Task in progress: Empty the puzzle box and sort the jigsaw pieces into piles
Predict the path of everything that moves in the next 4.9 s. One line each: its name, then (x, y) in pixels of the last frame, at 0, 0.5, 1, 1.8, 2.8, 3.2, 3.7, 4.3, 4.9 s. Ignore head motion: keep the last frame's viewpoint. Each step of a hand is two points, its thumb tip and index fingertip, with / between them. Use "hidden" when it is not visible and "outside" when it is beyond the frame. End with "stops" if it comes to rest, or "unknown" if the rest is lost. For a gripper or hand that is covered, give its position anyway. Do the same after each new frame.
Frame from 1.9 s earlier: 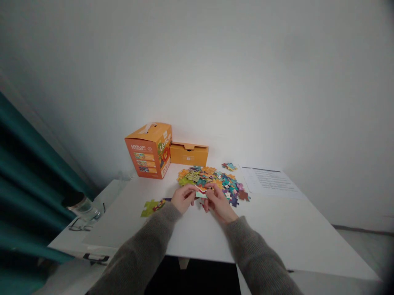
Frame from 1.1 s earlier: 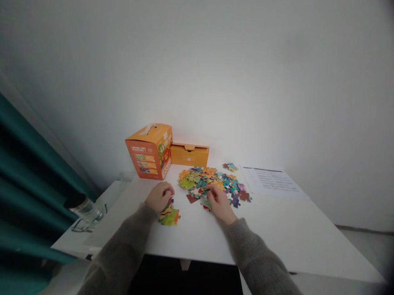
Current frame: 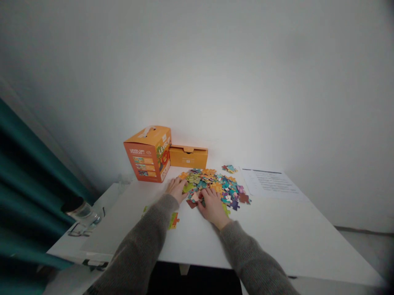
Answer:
yellow puzzle piece with green patch: hidden (198, 189) (202, 189) (200, 197) (164, 213) hidden hidden hidden hidden
teal and yellow patterned puzzle piece: hidden hidden hidden hidden hidden hidden (204, 191) (209, 184) (228, 170)
left hand: (187, 193)/(188, 187) (198, 188)/(193, 191) (196, 187)/(194, 193) (196, 189)/(197, 189) (166, 196)/(167, 189) (193, 188)/(196, 185) (199, 193)/(200, 194) (193, 183)/(190, 187) (189, 181)/(188, 184)
right hand: (200, 201)/(200, 199) (205, 192)/(203, 189) (210, 188)/(209, 194) (208, 192)/(210, 199) (196, 201)/(199, 198) (204, 200)/(204, 193) (209, 190)/(210, 194) (218, 184)/(216, 191) (234, 170)/(232, 174)

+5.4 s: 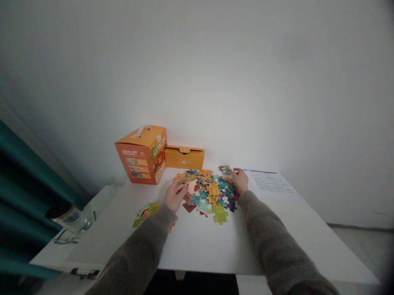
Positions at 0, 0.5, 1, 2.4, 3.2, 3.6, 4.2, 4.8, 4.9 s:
pale pink puzzle piece: (192, 187) (193, 189) (197, 187) (196, 194) (226, 170) stops
left hand: (190, 187)/(186, 181) (190, 186)/(189, 184) (194, 190)/(190, 193) (194, 194)/(194, 186) (191, 191)/(191, 188) (181, 189)/(182, 181) (183, 190)/(182, 189) (187, 184)/(188, 193) (184, 183)/(186, 196)
right hand: (233, 171)/(232, 170) (196, 190)/(198, 193) (196, 191)/(194, 191) (204, 188)/(204, 197) (230, 170)/(227, 173) (217, 173)/(213, 169) (195, 187)/(188, 181) (207, 185)/(206, 192) (214, 183)/(212, 189)

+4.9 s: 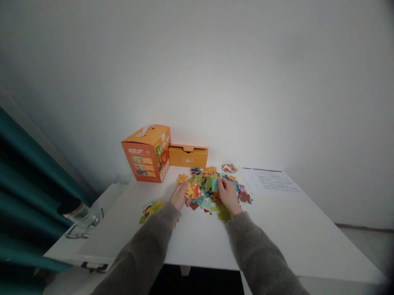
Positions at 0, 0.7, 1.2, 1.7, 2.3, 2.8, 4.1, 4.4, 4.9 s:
yellow and red striped puzzle piece: (193, 191) (208, 193) (167, 189) (156, 212) (153, 214) stops
green and turquoise edge puzzle piece: (212, 184) (210, 185) (212, 191) (213, 191) (212, 189) (214, 192) (211, 190) (206, 190) (164, 195)
left hand: (189, 181)/(191, 193) (196, 187)/(200, 183) (168, 187)/(170, 181) (155, 202)/(157, 198) (204, 194)/(208, 193) (209, 211)/(209, 204) (205, 189)/(202, 192) (200, 186)/(197, 192) (160, 188)/(156, 194)
right hand: (218, 181)/(217, 187) (213, 182)/(216, 191) (213, 183)/(211, 188) (220, 183)/(216, 182) (213, 189)/(211, 185) (216, 189)/(215, 193) (216, 187)/(218, 195) (224, 183)/(218, 188) (217, 187)/(213, 187)

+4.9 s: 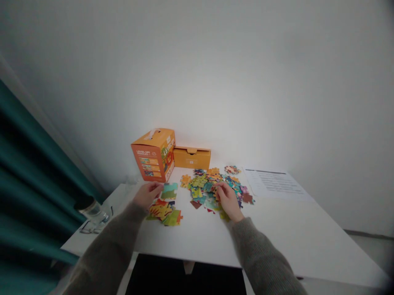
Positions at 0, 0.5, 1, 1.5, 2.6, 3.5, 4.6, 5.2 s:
green and turquoise edge puzzle piece: (169, 193) (157, 201) stops
turquoise puzzle piece: hidden hidden hidden hidden (211, 188) (227, 181) (232, 169) (232, 169)
left hand: (166, 186)/(162, 192) (158, 195)/(156, 193) (184, 183)/(186, 180) (198, 175)/(194, 176) (207, 188)/(207, 182) (205, 192)/(207, 191) (202, 196)/(205, 190) (200, 190)/(202, 189)
right hand: (218, 187)/(215, 187) (218, 188)/(215, 184) (219, 188)/(216, 185) (218, 188)/(215, 185) (218, 187)/(216, 193) (228, 179)/(227, 181) (233, 169)/(232, 166) (210, 193)/(208, 189)

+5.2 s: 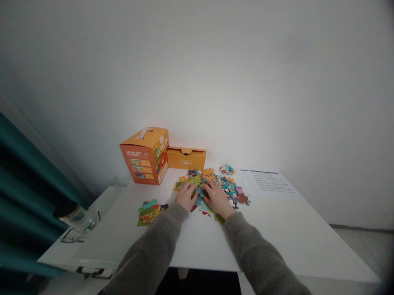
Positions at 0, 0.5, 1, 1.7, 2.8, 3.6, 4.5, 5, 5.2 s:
light blue puzzle piece: hidden (196, 191) (205, 190) (206, 188) (227, 169) stops
lime, white and brown puzzle piece: hidden hidden hidden hidden hidden (206, 185) (203, 188) (198, 189) (176, 189)
left hand: (195, 192)/(197, 191) (191, 182)/(189, 182) (203, 190)/(201, 184) (201, 187)/(198, 190) (192, 187)/(190, 182) (200, 187)/(199, 190) (201, 188)/(197, 194) (190, 186)/(187, 194) (172, 187)/(167, 193)
right hand: (205, 195)/(203, 191) (205, 193)/(202, 191) (207, 187)/(208, 195) (210, 185)/(211, 192) (219, 179)/(216, 176) (208, 183)/(208, 191) (210, 184)/(211, 188) (211, 183)/(208, 186) (208, 186)/(205, 187)

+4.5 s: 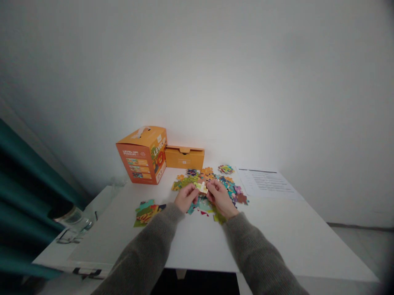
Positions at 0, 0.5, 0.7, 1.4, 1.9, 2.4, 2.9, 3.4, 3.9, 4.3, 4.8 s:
lime, white and brown puzzle piece: (201, 188) (196, 189) (173, 189) (162, 187) (187, 199) (153, 200) (151, 202) (148, 205) stops
lime green patterned puzzle piece: hidden hidden hidden hidden hidden hidden hidden (197, 188) (194, 187) (198, 189) (226, 170)
left hand: (199, 188)/(195, 194) (188, 186)/(185, 194) (169, 187)/(164, 194) (156, 187)/(152, 193) (188, 213)/(185, 186) (156, 206)/(157, 193) (167, 196)/(171, 188) (193, 188)/(194, 186) (190, 185)/(190, 183) (195, 189)/(193, 183) (191, 189)/(192, 188)
right hand: (208, 184)/(209, 188) (209, 183)/(207, 186) (206, 186)/(204, 187) (200, 190)/(196, 193) (193, 194)/(198, 203) (203, 188)/(201, 193) (203, 196)/(200, 193) (205, 191)/(200, 188) (205, 193)/(197, 187) (207, 184)/(207, 190) (232, 168)/(233, 169)

